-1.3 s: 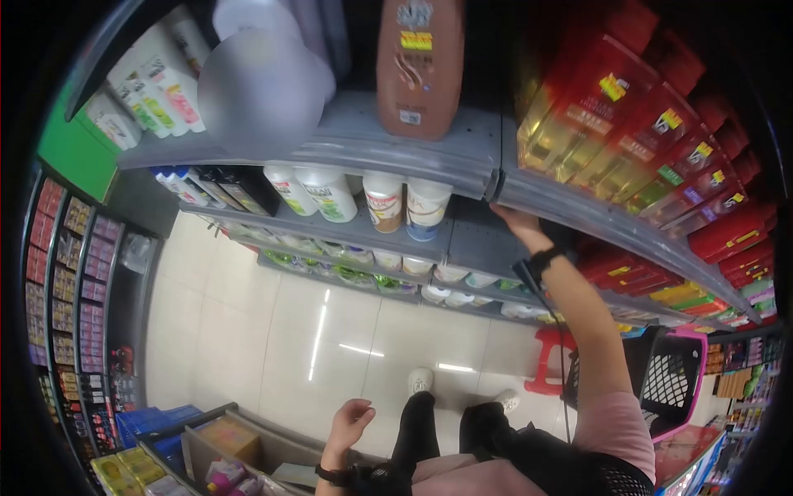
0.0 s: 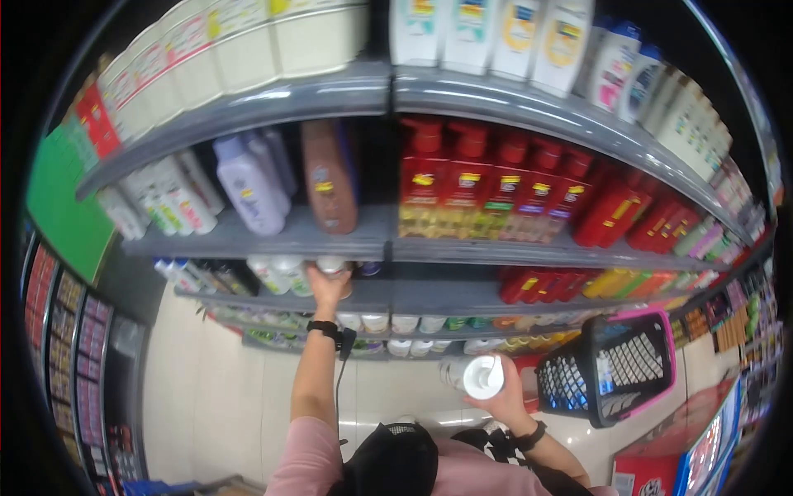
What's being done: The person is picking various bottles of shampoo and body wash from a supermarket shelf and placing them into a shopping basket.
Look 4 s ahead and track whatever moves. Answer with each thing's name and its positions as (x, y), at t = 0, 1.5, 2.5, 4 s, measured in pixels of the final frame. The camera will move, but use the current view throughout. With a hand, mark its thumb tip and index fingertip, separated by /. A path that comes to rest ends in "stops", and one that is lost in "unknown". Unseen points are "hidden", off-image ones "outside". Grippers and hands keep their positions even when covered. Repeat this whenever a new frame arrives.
white Lux pump bottle with blue base: (471, 374) (666, 364) (609, 371) hidden
white Lux pump bottle with bronze base: (332, 273) (635, 346) (596, 376) hidden
left hand: (347, 275)/(317, 262) (652, 350)/(647, 323) (612, 364)/(596, 360) (399, 487)/(394, 483)
right hand: (464, 399)/(491, 355) (674, 368)/(685, 353) (614, 363)/(614, 358) (536, 435)/(531, 413)

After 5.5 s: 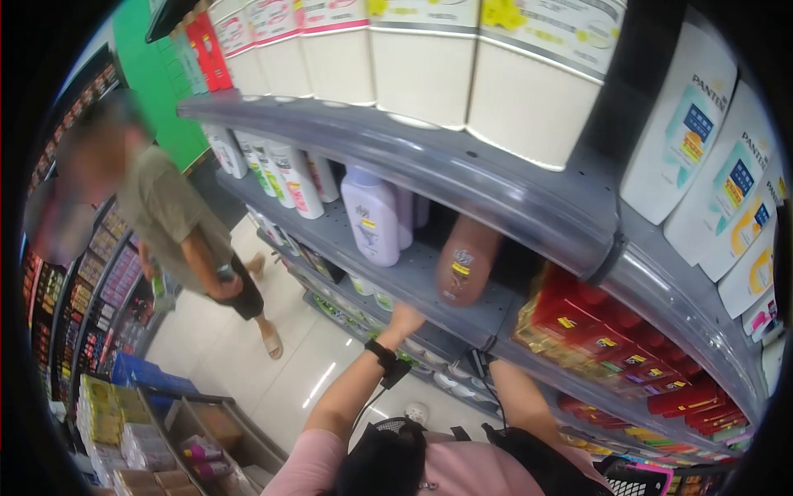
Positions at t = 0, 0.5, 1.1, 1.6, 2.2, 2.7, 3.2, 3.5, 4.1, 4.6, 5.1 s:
white Lux pump bottle with bronze base: hidden hidden (428, 311) (414, 301) (453, 304) (502, 347) (533, 454) outside (642, 494) outside outside
white Lux pump bottle with purple base: hidden hidden hidden hidden (507, 349) (532, 414) outside outside outside outside (634, 493)
left hand: (427, 314)/(425, 296) (444, 302)/(444, 284) (433, 328)/(437, 304) (403, 336)/(418, 308) (427, 337)/(451, 313) (465, 364)/(496, 347) (496, 449)/(526, 426) (513, 492)/(539, 467) outside/(632, 472) outside/(647, 484) outside/(631, 478)
right hand: (461, 312)/(471, 306) (474, 338)/(479, 338) (475, 334)/(481, 332) (478, 335)/(493, 329) (487, 366)/(523, 357) (509, 422)/(548, 428) outside outside outside outside/(660, 495) outside/(636, 485)

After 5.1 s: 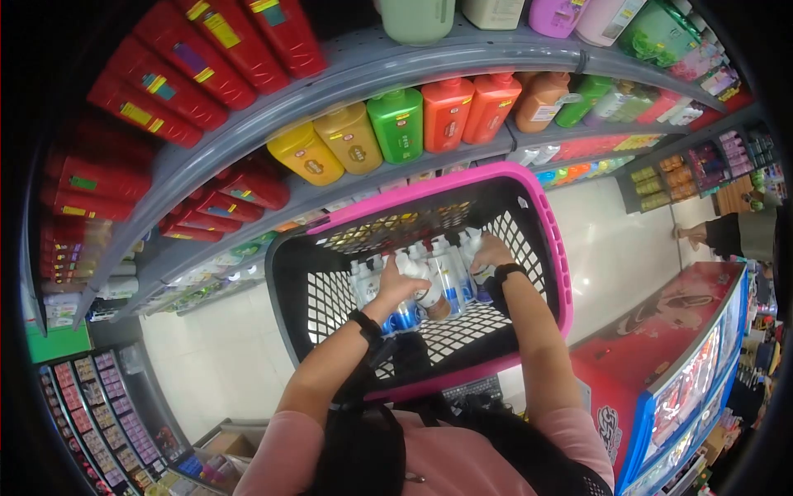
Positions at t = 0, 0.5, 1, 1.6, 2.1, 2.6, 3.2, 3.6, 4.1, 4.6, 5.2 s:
white Lux pump bottle with bronze base: (420, 284) (427, 293) (456, 291) (423, 292) (419, 282) stops
white Lux pump bottle with purple base: (477, 258) (473, 278) (474, 273) (465, 286) (471, 267) stops
white Lux pump bottle with purple base: hidden hidden hidden hidden (146, 255) (146, 255) (146, 255) (146, 255) (146, 255) (139, 292) (133, 332)
left hand: (429, 283)/(405, 253) (437, 282)/(416, 266) (464, 271)/(447, 259) (433, 295)/(429, 293) (259, 403)/(262, 395) (204, 464)/(205, 460) (186, 442)/(187, 440) (158, 400)/(160, 398) (200, 400)/(202, 400) (183, 381)/(185, 380) (133, 288)/(126, 283)
right hand: (474, 271)/(485, 242) (462, 265)/(472, 260) (468, 260)/(476, 252) (455, 281)/(464, 279) (333, 330)/(336, 306) (194, 428)/(185, 411) (163, 373)/(159, 361) (154, 262)/(153, 249) (161, 231)/(161, 219) (140, 292)/(139, 282) (141, 338)/(130, 321)

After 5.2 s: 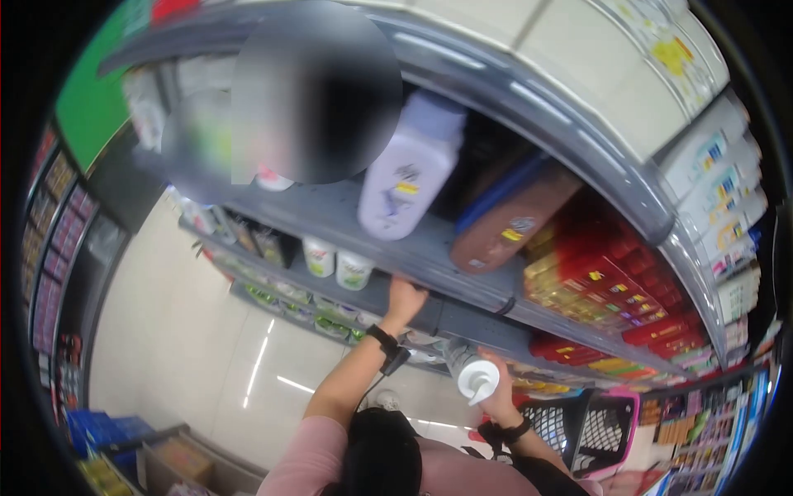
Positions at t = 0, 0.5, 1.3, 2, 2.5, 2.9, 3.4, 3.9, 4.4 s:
white Lux pump bottle with purple base: (470, 370) (515, 395) (553, 460) outside (636, 476) (643, 457) (636, 428) (598, 425) (593, 432)
white Lux pump bottle with gold base: hidden hidden (470, 361) (582, 466) (625, 436) (635, 425) (625, 426) (586, 429) (579, 432)
left hand: (427, 286)/(421, 267) (449, 255)/(448, 236) (478, 378)/(475, 347) (581, 484)/(593, 458) (624, 452)/(636, 425) (637, 443)/(644, 415) (632, 433)/(630, 420) (599, 429)/(586, 426) (591, 432)/(577, 429)
right hand: (464, 382)/(484, 355) (495, 413)/(530, 386) (536, 474)/(566, 448) outside (632, 484)/(641, 476) (639, 464)/(645, 457) (634, 432)/(639, 421) (601, 427)/(597, 423) (595, 429)/(594, 427)

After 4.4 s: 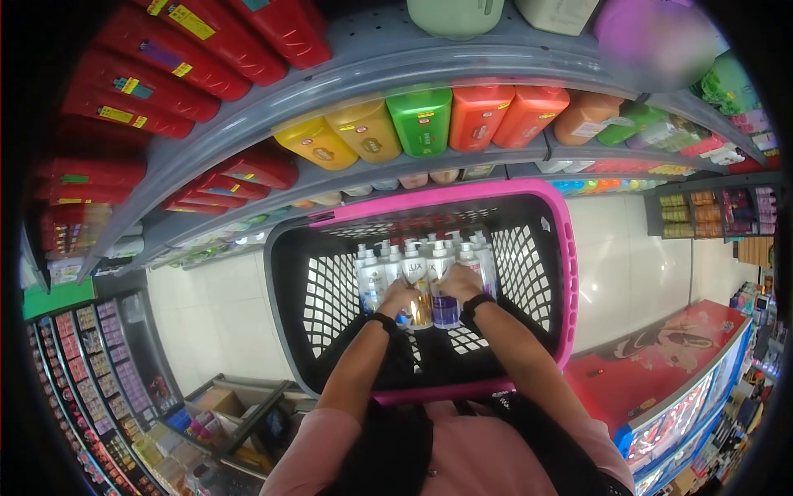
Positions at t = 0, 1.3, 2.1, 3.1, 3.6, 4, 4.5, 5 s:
left hand: (425, 293)/(409, 285) (231, 427)/(223, 411) (208, 431)/(208, 425) (134, 310)/(136, 301) (108, 283)/(103, 275) (112, 267)/(113, 261) (116, 264)/(114, 259) (123, 267)/(120, 258)
right hand: (440, 285)/(452, 278) (253, 381)/(253, 366) (178, 378)/(175, 367) (144, 286)/(145, 270) (137, 277)/(141, 263) (139, 278)/(143, 265) (136, 285)/(139, 272) (132, 288)/(135, 274)

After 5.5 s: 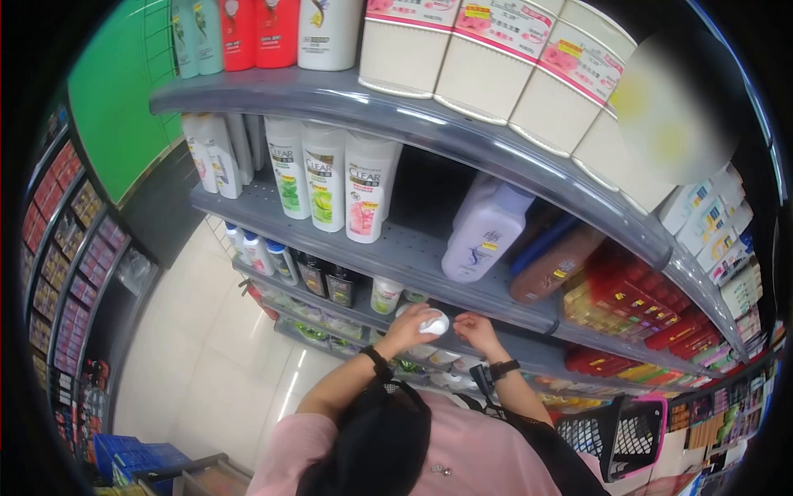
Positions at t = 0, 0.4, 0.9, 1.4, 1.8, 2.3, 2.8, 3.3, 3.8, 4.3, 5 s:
white and green Clear pump bottle: (429, 327) (401, 343) (323, 395) (356, 380) (454, 379) (563, 442) (616, 469) (648, 452) (645, 431) (628, 439) (588, 453)
white and green Clear pump bottle: (415, 296) (415, 296) (415, 296) (455, 336) (545, 402) (613, 485) outside (665, 484) (672, 453) (662, 437) (622, 448)
left hand: (434, 334)/(438, 313) (398, 356)/(394, 332) (322, 398)/(313, 381) (361, 388)/(358, 365) (471, 388)/(480, 367) (588, 451)/(595, 435) (637, 477)/(646, 465) (667, 453)/(673, 442) (666, 432)/(667, 420) (652, 429)/(649, 422) (614, 433)/(603, 434)
right hand: (454, 326)/(455, 321) (422, 303)/(431, 288) (420, 295)/(430, 279) (454, 353)/(469, 326) (532, 409)/(561, 392) (609, 493)/(627, 486) outside (662, 491)/(674, 487) (671, 459)/(680, 452) (665, 441)/(670, 429) (630, 440)/(623, 435)

